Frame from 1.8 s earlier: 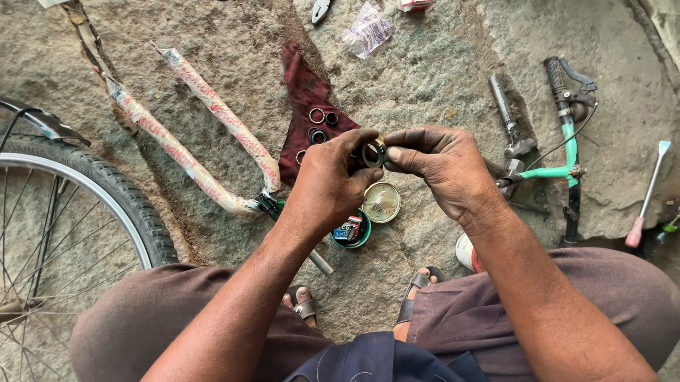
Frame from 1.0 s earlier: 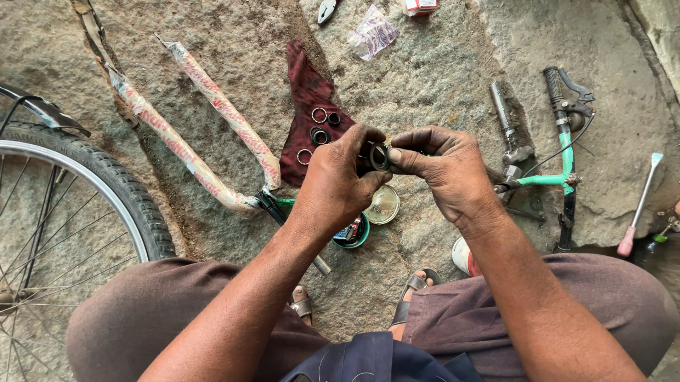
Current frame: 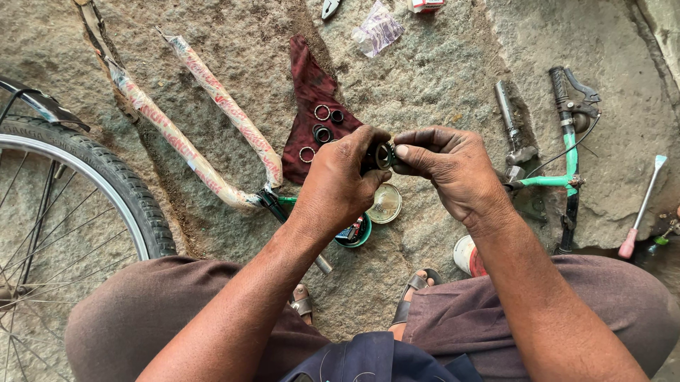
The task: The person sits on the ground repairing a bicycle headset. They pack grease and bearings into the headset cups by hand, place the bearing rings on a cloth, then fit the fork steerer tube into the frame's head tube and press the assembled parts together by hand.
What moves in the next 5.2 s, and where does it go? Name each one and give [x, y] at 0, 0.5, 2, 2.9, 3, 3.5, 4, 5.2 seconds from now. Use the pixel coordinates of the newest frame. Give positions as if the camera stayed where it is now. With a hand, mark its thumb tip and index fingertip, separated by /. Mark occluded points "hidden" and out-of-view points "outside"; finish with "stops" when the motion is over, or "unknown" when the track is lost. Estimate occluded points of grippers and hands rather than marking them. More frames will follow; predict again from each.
black headset cup with ball bearings: [382, 155] [381, 164] [370, 170] [364, 162] stops
left hand: [389, 176]/[388, 142] [386, 183]/[383, 151] [375, 193]/[369, 154] [370, 178]/[361, 147] [369, 177]/[358, 145] [371, 180]/[366, 135] [367, 171]/[368, 140] [367, 177]/[366, 147]
right hand: [405, 152]/[401, 142] [403, 159]/[399, 146] [387, 168]/[386, 152] [381, 159]/[380, 145] [383, 155]/[380, 142] [384, 155]/[383, 138] [385, 156]/[382, 139] [382, 159]/[378, 144]

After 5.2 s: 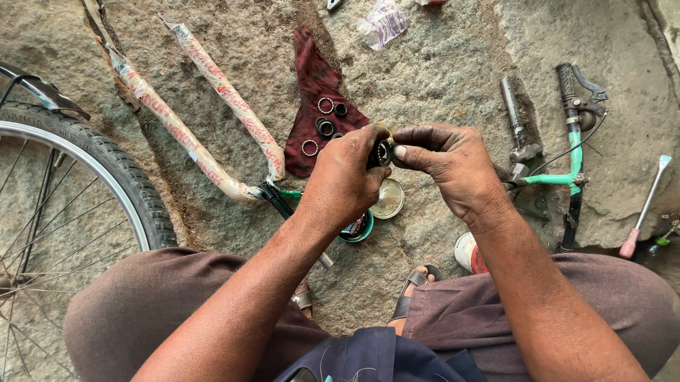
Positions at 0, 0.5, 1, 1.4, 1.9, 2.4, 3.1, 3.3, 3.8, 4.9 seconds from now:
left hand: [388, 171]/[388, 141] [390, 171]/[390, 140] [389, 173]/[390, 141] [390, 176]/[391, 142] [390, 176]/[390, 141] [391, 176]/[386, 140] [394, 172]/[398, 126] [392, 172]/[392, 134] [396, 175]/[390, 136] [400, 172]/[400, 136]
right hand: [401, 154]/[398, 138] [405, 149]/[404, 136] [403, 152]/[402, 134] [407, 153]/[406, 137] [406, 154]/[405, 137] [407, 153]/[405, 137] [411, 156]/[409, 136] [417, 156]/[409, 139] [413, 154]/[410, 138] [411, 154]/[411, 139]

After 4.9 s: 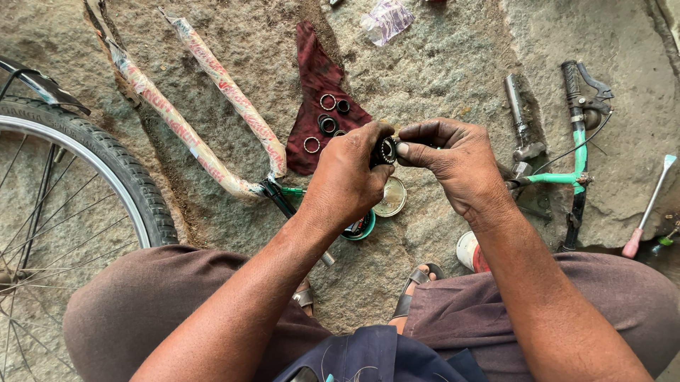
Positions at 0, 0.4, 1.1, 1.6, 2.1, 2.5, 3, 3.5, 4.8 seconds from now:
black headset cup with ball bearings: [387, 150] [385, 141] [387, 155] [388, 149] [387, 146] [378, 145] [367, 147] [368, 150] [361, 154]
left hand: [392, 167]/[393, 132] [393, 162]/[391, 119] [387, 173]/[389, 140] [391, 168]/[394, 132] [397, 171]/[386, 133] [389, 169]/[379, 126] [377, 169]/[366, 128] [375, 174]/[367, 130] [369, 178]/[359, 135]
right hand: [404, 150]/[404, 135] [415, 178]/[403, 174] [410, 153]/[404, 140] [411, 150]/[409, 137] [410, 158]/[407, 153] [399, 190]/[400, 183] [389, 203]/[394, 192] [396, 188]/[395, 183] [389, 223]/[396, 221]

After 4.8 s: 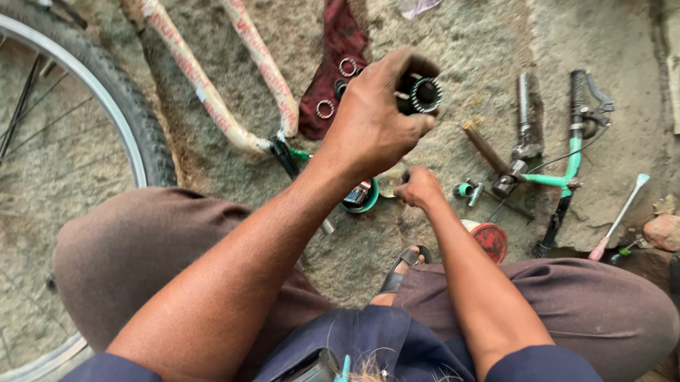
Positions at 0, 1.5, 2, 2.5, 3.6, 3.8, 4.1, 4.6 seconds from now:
black headset cup with ball bearings: [426, 94] [423, 97] [408, 92] outside [304, 75] [326, 59] [354, 60] [404, 87]
metal headset race ring: hidden hidden hidden [348, 94] [328, 68] [346, 57] [370, 58] [413, 74]
left hand: [429, 120]/[429, 75] [425, 126]/[433, 77] [412, 56]/[410, 64] outside [222, 30]/[317, 48] [249, 61]/[307, 15] [317, 108]/[346, 27] [330, 98]/[323, 51]
right hand: [397, 190]/[403, 189] [456, 102]/[448, 82] [444, 103]/[436, 88] [332, 97]/[343, 73] [303, 96]/[323, 50] [323, 88]/[348, 43] [353, 95]/[380, 55] [428, 96]/[416, 86]

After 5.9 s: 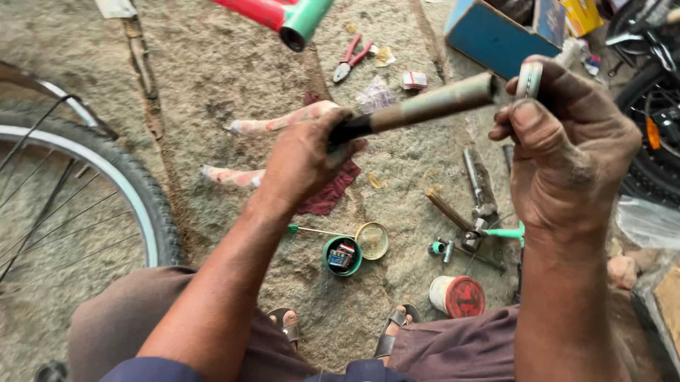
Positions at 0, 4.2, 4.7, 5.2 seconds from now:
right hand: [525, 107]/[533, 74] [374, 238]/[374, 226] [321, 260]/[329, 234] [332, 228]/[341, 210]

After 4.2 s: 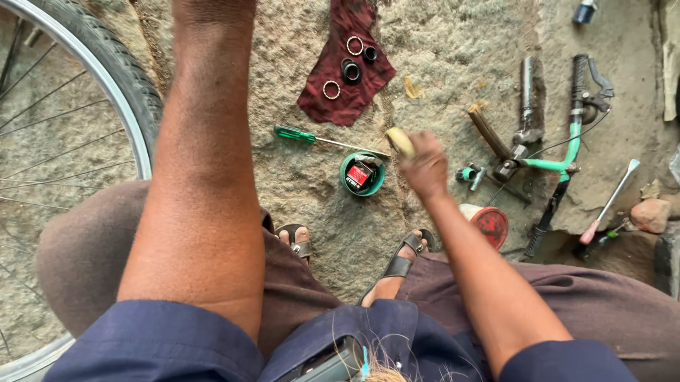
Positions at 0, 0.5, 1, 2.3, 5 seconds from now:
round cream tin lid: [401, 143] hidden hidden [657, 171] [667, 167]
round green tin holding small packets: [361, 174] hidden hidden [637, 176] [650, 165]
right hand: [397, 153]/[399, 139] [328, 174]/[341, 143] [346, 135]/[359, 113] [632, 165]/[679, 163] [559, 220]/[553, 230]

